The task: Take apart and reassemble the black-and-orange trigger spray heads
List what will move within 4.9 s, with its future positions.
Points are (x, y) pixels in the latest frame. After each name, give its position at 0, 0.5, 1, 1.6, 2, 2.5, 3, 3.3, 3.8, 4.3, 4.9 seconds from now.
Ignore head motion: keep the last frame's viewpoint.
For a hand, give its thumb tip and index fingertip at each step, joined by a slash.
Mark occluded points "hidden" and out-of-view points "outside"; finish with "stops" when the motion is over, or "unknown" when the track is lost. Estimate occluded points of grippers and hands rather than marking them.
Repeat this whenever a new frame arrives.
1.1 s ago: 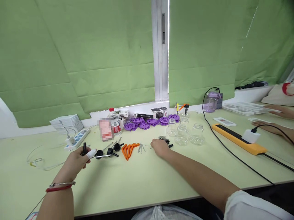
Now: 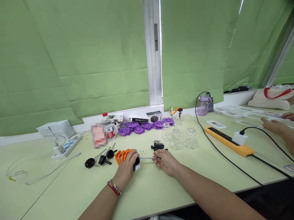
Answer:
black spray head cap with tube: (137, 160) (137, 161) (136, 164) stops
left hand: (134, 166)/(141, 155) (138, 167)/(141, 156) (139, 167)/(141, 161) (139, 170)/(138, 164) stops
right hand: (155, 153)/(155, 155) (152, 152)/(153, 155) (152, 155)/(151, 156) (154, 159)/(155, 157) (154, 158)/(155, 158) (153, 157)/(156, 160) (153, 155)/(155, 161) (152, 155)/(156, 161) (152, 153)/(155, 160) (152, 155)/(155, 161) (152, 157)/(154, 158)

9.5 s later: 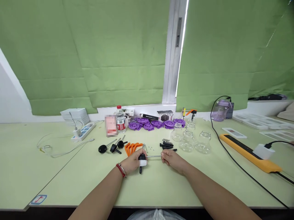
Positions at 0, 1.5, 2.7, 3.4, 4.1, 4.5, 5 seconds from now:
black spray head cap with tube: (142, 158) (97, 154) (96, 151) stops
black plastic nozzle barrel: hidden (173, 150) (173, 150) (167, 155) (155, 159) stops
left hand: (148, 163)/(147, 158) (98, 148)/(98, 146) (138, 145)/(136, 140) (158, 162)/(159, 152) (154, 162)/(154, 162) stops
right hand: (161, 153)/(163, 160) (161, 151)/(162, 159) (161, 161)/(161, 161) (169, 158)/(166, 156) (170, 138)/(165, 138) stops

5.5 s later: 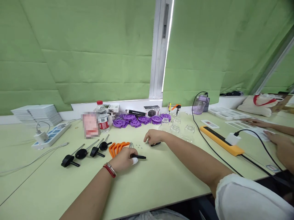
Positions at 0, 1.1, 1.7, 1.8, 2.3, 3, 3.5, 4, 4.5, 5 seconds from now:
black plastic nozzle barrel: (139, 156) (140, 158) (141, 157) (141, 156) (141, 158) (141, 159) (141, 159) (145, 159) (143, 160) (138, 164)
small metal spring: (148, 141) (148, 155) (152, 152) (151, 153) (148, 156) (143, 154) (149, 153) (147, 150) hidden hidden
left hand: (137, 161)/(138, 161) (141, 162)/(142, 160) (145, 162)/(144, 160) (145, 162)/(143, 160) (146, 165)/(144, 164) (146, 167)/(143, 165) (146, 165)/(144, 164) (148, 163)/(146, 163) (148, 164)/(146, 161) (142, 162)/(143, 161)
right hand: (152, 145)/(145, 143) (149, 158)/(147, 154) (154, 156)/(151, 152) (154, 156)/(151, 152) (149, 158)/(147, 158) (144, 154)/(141, 157) (149, 154)/(148, 151) (147, 148)/(144, 143) (144, 162)/(142, 156) (137, 176)/(134, 157)

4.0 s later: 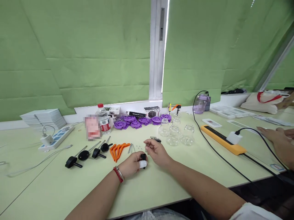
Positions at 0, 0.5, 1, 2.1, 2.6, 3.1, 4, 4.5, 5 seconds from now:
black plastic nozzle barrel: (143, 158) (141, 160) (136, 164) (125, 172) stops
black plastic nozzle barrel: (156, 144) (156, 144) (156, 144) (156, 144) (153, 147) (141, 159) (136, 162) stops
left hand: (147, 163)/(146, 163) (147, 163)/(146, 161) (141, 162)/(142, 161) (133, 149)/(132, 152) (135, 150)/(134, 153) (140, 158)/(143, 154) (139, 159)/(139, 159) (140, 159)/(139, 159) (140, 162)/(139, 160)
right hand: (147, 148)/(144, 144) (143, 162)/(141, 156) (136, 175)/(134, 157) (140, 158)/(139, 149) (159, 148)/(155, 149) (142, 162)/(141, 156) (156, 136)/(152, 136) (163, 141)/(159, 139) (162, 156)/(159, 155)

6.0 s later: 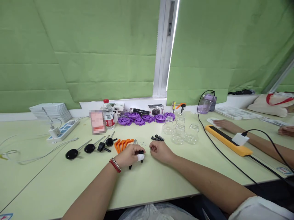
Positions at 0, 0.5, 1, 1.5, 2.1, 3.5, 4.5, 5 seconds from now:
black plastic nozzle barrel: (141, 155) (141, 155) (141, 155) (142, 154) (142, 154) (143, 153) (143, 156) (136, 159)
left hand: (144, 157)/(146, 156) (145, 158)/(146, 157) (146, 159)/(147, 156) (145, 158)/(147, 155) (145, 158)/(148, 154) (147, 156)/(147, 157) (143, 150)/(145, 146) (132, 153)/(133, 155)
right hand: (152, 152)/(150, 150) (154, 154)/(151, 153) (154, 151)/(153, 148) (154, 155)/(153, 153) (151, 155)/(149, 157) (152, 149)/(148, 146) (144, 165)/(138, 147) (135, 173)/(132, 150)

